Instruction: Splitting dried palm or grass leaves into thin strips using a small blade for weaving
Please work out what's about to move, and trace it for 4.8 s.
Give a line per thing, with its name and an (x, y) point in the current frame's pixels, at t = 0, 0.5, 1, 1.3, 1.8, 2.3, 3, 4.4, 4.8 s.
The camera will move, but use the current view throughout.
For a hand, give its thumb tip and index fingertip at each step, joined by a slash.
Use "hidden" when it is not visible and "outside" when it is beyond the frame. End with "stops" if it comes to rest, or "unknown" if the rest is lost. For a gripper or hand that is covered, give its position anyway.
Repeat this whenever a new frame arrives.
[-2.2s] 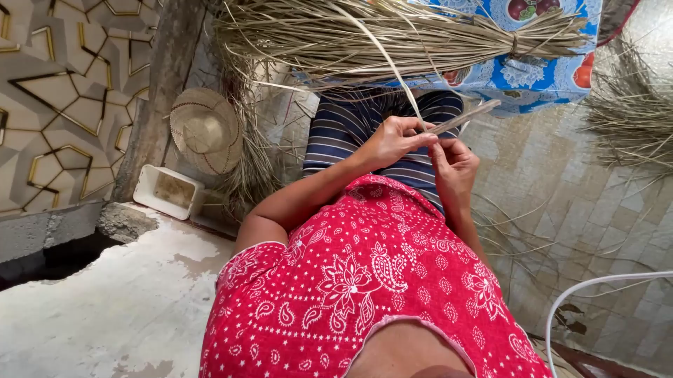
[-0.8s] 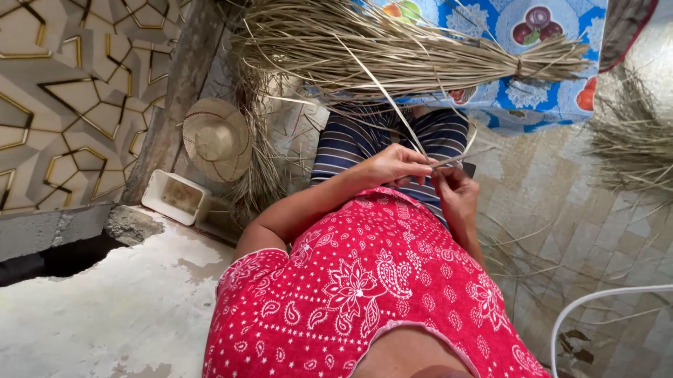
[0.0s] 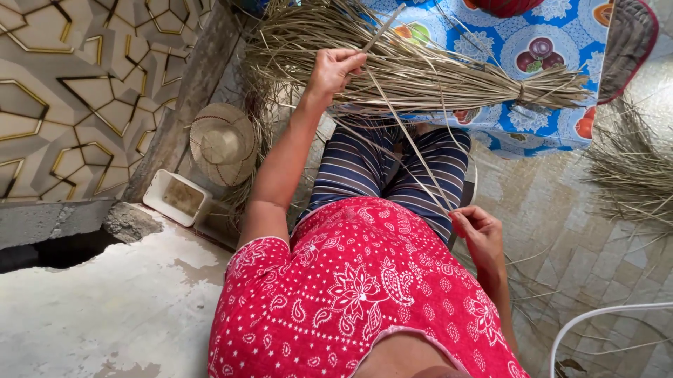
small metal knife blade: (376, 37) (467, 164) (462, 174) (457, 143) (456, 57) (426, 145) (461, 160) (437, 110) (436, 108)
thin dried palm leaf strip: (405, 131) (406, 134) (405, 145) (430, 140) (433, 119) (462, 113) (412, 106) (421, 103) (418, 106)
left hand: (365, 57)/(367, 57) (439, 178)/(444, 173) (440, 186)/(442, 178) (434, 156)/(437, 147) (425, 76)/(426, 73) (405, 151)/(403, 142) (438, 168)/(435, 169) (435, 112)/(431, 125) (435, 114)/(412, 128)
right hand: (455, 214)/(452, 214) (445, 179)/(447, 168) (438, 184)/(437, 190) (441, 187)/(438, 190) (453, 204)/(453, 202) (459, 169)/(457, 172) (438, 176)/(438, 175) (440, 178)/(441, 177) (443, 174)/(442, 173)

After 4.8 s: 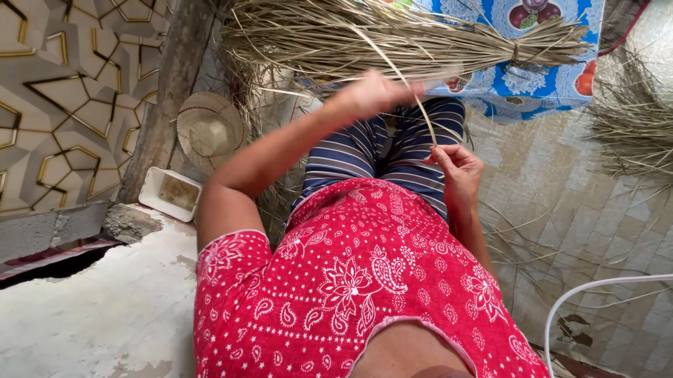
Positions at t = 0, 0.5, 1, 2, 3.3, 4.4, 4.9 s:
small metal knife blade: (423, 81) (436, 111) (424, 63) (385, 112) (421, 91) (415, 69) (430, 100)
thin dried palm leaf strip: (404, 80) (396, 82) (421, 67) (441, 65) (396, 83) (398, 88) (416, 98)
left hand: (421, 87)/(399, 104) (424, 117)/(414, 126) (392, 74)/(388, 78) (369, 116)/(366, 122) (401, 104)/(404, 99) (396, 82)/(398, 82) (416, 112)/(420, 104)
right hand: (435, 150)/(434, 149) (425, 151)/(426, 152) (438, 141)/(437, 144) (452, 137)/(451, 137) (422, 152)/(421, 151) (429, 166)/(430, 163) (486, 160)/(513, 128)

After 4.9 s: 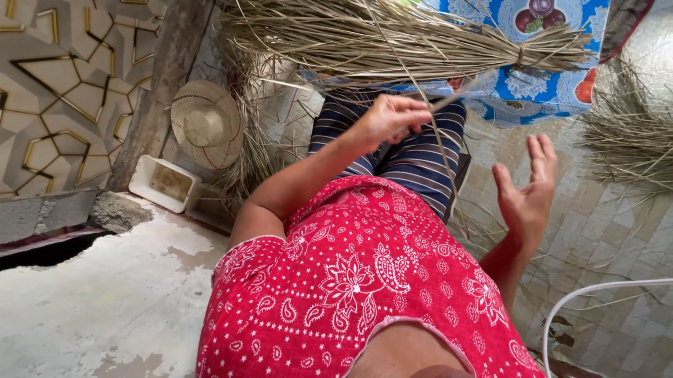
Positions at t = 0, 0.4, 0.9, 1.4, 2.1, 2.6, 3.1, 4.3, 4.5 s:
small metal knife blade: (440, 105) (469, 126) (442, 36) (450, 80) (460, 133) (413, 21) (459, 133) (451, 123) (442, 56)
thin dried palm leaf strip: (426, 103) (414, 73) (426, 83) (453, 87) (412, 75) (421, 83) (421, 73) (418, 84) (423, 87)
left hand: (426, 116)/(429, 109) (438, 143)/(443, 130) (418, 56)/(420, 55) (400, 53)/(401, 60) (437, 141)/(434, 150) (413, 25)/(418, 42) (441, 140)/(431, 155) (437, 130)/(428, 137) (425, 71)/(414, 85)
right hand: (492, 169)/(521, 139) (443, 143)/(442, 145) (446, 163)/(444, 167) (456, 158)/(454, 157) (434, 146)/(431, 152) (442, 164)/(440, 165) (438, 149)/(436, 151) (436, 151)/(435, 155) (442, 156)/(440, 160)

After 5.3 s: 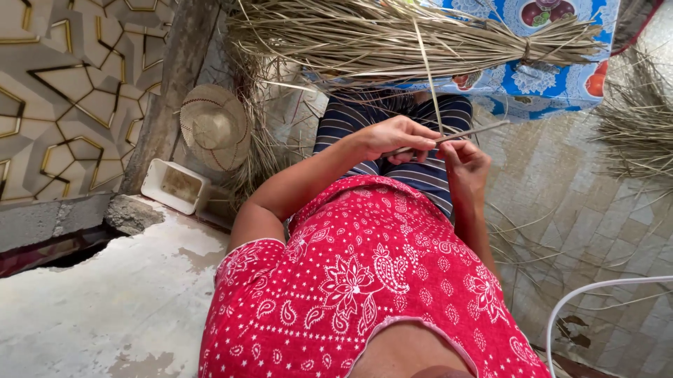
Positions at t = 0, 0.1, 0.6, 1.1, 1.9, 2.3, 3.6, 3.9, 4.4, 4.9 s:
small metal knife blade: (452, 138) (456, 131) (453, 136) (441, 116) (422, 83) (438, 103) (438, 93) (444, 79) (453, 130) (439, 125)
thin dried palm leaf strip: (429, 76) (426, 71) (428, 74) (428, 84) (425, 102) (435, 111) (430, 110) (436, 103) (434, 88) (422, 122)
left hand: (429, 145)/(442, 137) (432, 137)/(441, 129) (433, 143)/(442, 135) (407, 17)/(407, 23) (418, 84)/(419, 86) (426, 111)/(433, 106) (423, 103)/(427, 93) (426, 88)/(432, 82) (435, 140)/(442, 134) (419, 133)/(426, 126)
right hand: (442, 143)/(440, 147) (442, 144)/(440, 149) (442, 144)/(438, 148) (452, 173)/(451, 173) (448, 176)/(448, 177) (498, 170)/(526, 143) (438, 148)/(440, 149) (441, 147)/(444, 147) (438, 143)/(441, 143) (436, 164)/(437, 164)

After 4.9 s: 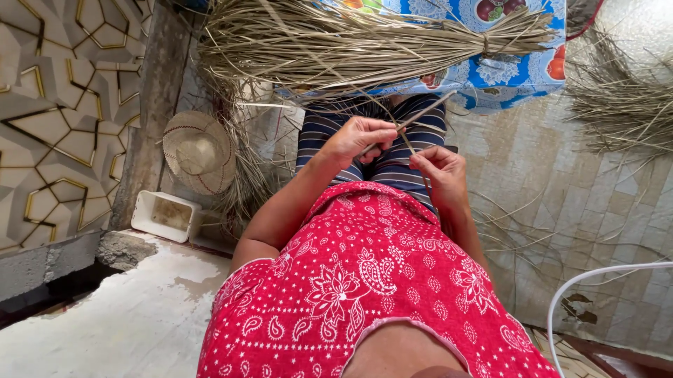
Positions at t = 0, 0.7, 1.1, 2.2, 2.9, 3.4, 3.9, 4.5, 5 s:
small metal knife blade: (410, 121) (387, 89) (360, 62) (313, 29) (364, 47) (394, 88) (372, 74) (382, 80) (397, 115)
thin dried palm leaf strip: (393, 120) (387, 109) (369, 96) (408, 126) (383, 118) (407, 101) (389, 94) (391, 94) (400, 79)
left hand: (391, 131)/(398, 123) (372, 98)/(378, 92) (348, 75)/(356, 75) (316, 24)/(323, 19) (379, 84)/(376, 98) (403, 128)/(400, 125) (393, 110)/(391, 111) (396, 113)/(399, 116) (407, 154)/(405, 155)
right hand: (413, 158)/(414, 159) (416, 161)/(416, 163) (419, 171)/(419, 169) (458, 164)/(460, 169) (419, 192)/(424, 190) (405, 145)/(407, 145) (398, 155)/(400, 153) (397, 170)/(399, 172) (404, 163)/(406, 162)

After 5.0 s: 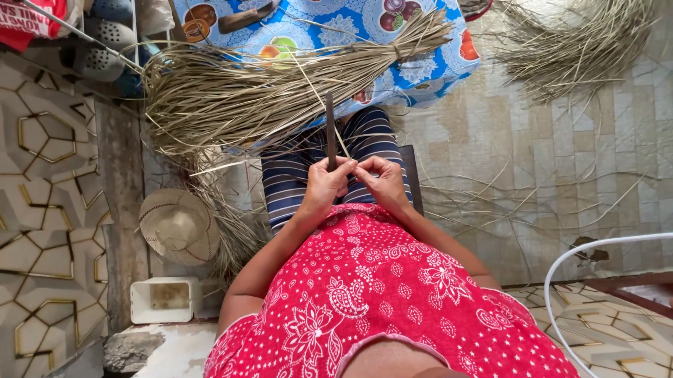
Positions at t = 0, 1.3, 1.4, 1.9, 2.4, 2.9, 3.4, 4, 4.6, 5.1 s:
small metal knife blade: (330, 132) (375, 160) (377, 161) (375, 167) (357, 147) (360, 151) (370, 158) (378, 162) (382, 166) (357, 153)
thin dried palm leaf strip: (320, 100) (347, 101) (348, 99) (356, 94) (354, 87) (369, 84) (351, 93) (374, 82) (400, 82) (343, 86)
left hand: (352, 164)/(352, 165) (370, 182)/(368, 190) (372, 184)/(369, 192) (375, 190)/(371, 199) (365, 174)/(364, 182) (369, 175)/(368, 183) (372, 180)/(369, 187) (373, 179)/(369, 186) (376, 183)/(373, 189) (364, 175)/(366, 182)
right hand: (353, 173)/(355, 171) (365, 154)/(362, 155) (366, 152)/(364, 153) (371, 136)/(367, 135) (365, 162)/(361, 157) (366, 156)/(363, 158) (372, 153)/(369, 159) (377, 147)/(377, 151) (391, 131)/(385, 132) (361, 159)/(359, 154)

